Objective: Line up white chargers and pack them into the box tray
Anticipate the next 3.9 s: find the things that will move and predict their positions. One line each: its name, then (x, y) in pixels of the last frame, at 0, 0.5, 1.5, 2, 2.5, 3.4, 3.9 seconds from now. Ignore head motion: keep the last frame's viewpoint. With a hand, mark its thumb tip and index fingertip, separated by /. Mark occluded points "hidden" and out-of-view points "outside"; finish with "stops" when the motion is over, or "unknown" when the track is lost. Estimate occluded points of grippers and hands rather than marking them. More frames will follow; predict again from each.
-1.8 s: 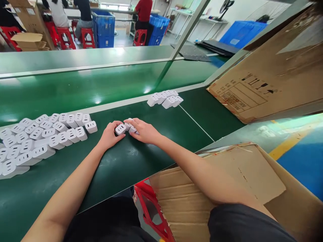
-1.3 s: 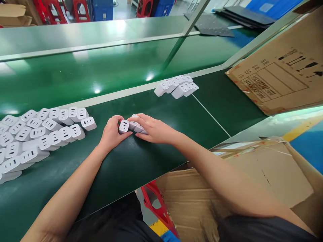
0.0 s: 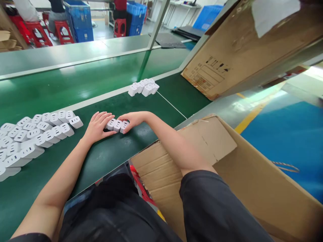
row of four white chargers: (113, 124) (114, 121) (170, 152) (229, 184) (304, 194) hidden hidden
left hand: (116, 129)/(114, 115) (119, 130)/(121, 111) unknown
right hand: (124, 130)/(117, 123) (120, 200)/(121, 187) (142, 229)/(142, 205) (239, 223)/(297, 200) (293, 209)/(301, 182) (238, 174)/(235, 177) (142, 85)/(147, 75)

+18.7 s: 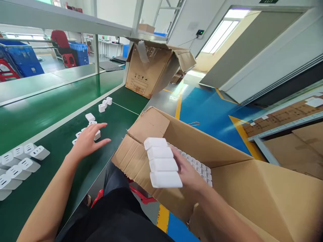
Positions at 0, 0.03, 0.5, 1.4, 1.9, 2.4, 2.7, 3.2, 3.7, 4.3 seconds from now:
stack of four white chargers: (163, 163) (162, 157) (128, 107) (122, 105) (118, 104) (117, 104) (116, 104) (116, 104) (114, 104) (118, 105)
left hand: (110, 140)/(107, 126) (107, 137)/(104, 124) (98, 138)/(95, 127) (97, 137)/(96, 130) stops
right hand: (159, 171)/(153, 145) (160, 167)/(156, 141) (128, 110)/(130, 102) (111, 101)/(111, 97) (110, 106)/(111, 103) (110, 105)/(111, 102) (109, 107)/(110, 105) (109, 104)/(111, 102) (110, 107)/(110, 103) (114, 106)/(115, 105)

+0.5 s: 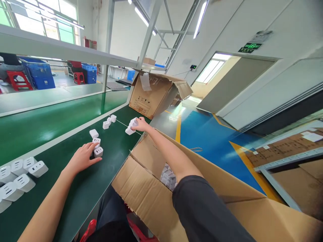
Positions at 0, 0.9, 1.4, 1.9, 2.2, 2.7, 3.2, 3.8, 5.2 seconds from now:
stack of four white chargers: (132, 126) (125, 123) (121, 122) (120, 123) (120, 123) (120, 122) (118, 123) (121, 124) (125, 119)
right hand: (131, 129)/(134, 122) (115, 119)/(115, 115) (113, 123)/(114, 120) (114, 123)/(115, 120) (112, 124)/(113, 122) (113, 122)/(115, 119) (113, 124)/(114, 120) (117, 124)/(118, 123) (119, 117)/(121, 112)

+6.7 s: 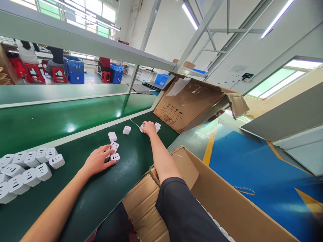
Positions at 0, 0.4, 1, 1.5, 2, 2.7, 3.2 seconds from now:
single white charger: (127, 130) (127, 130) (119, 138) (116, 139) (122, 133) (123, 138) (123, 138)
small cluster of white chargers: (115, 152) (114, 152) (114, 152) (114, 152) (112, 153) (107, 155) (107, 158)
left hand: (115, 160)/(115, 153) (114, 160)/(115, 153) (114, 160)/(115, 153) (114, 160)/(115, 153) (113, 160)/(113, 144) (99, 165)/(98, 146) (96, 166)/(102, 146)
right hand: (141, 127)/(143, 123) (138, 123)/(139, 120) (119, 138)/(113, 128) (115, 139)/(110, 133) (124, 134)/(119, 130) (120, 135)/(114, 133) (119, 159)/(107, 149)

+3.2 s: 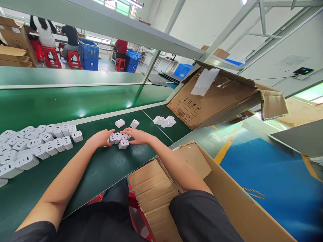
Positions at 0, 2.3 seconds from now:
small cluster of white chargers: (119, 140) (126, 142)
left hand: (109, 145)/(114, 130) (109, 121)/(110, 122)
right hand: (129, 142)/(119, 133) (162, 121)/(165, 120)

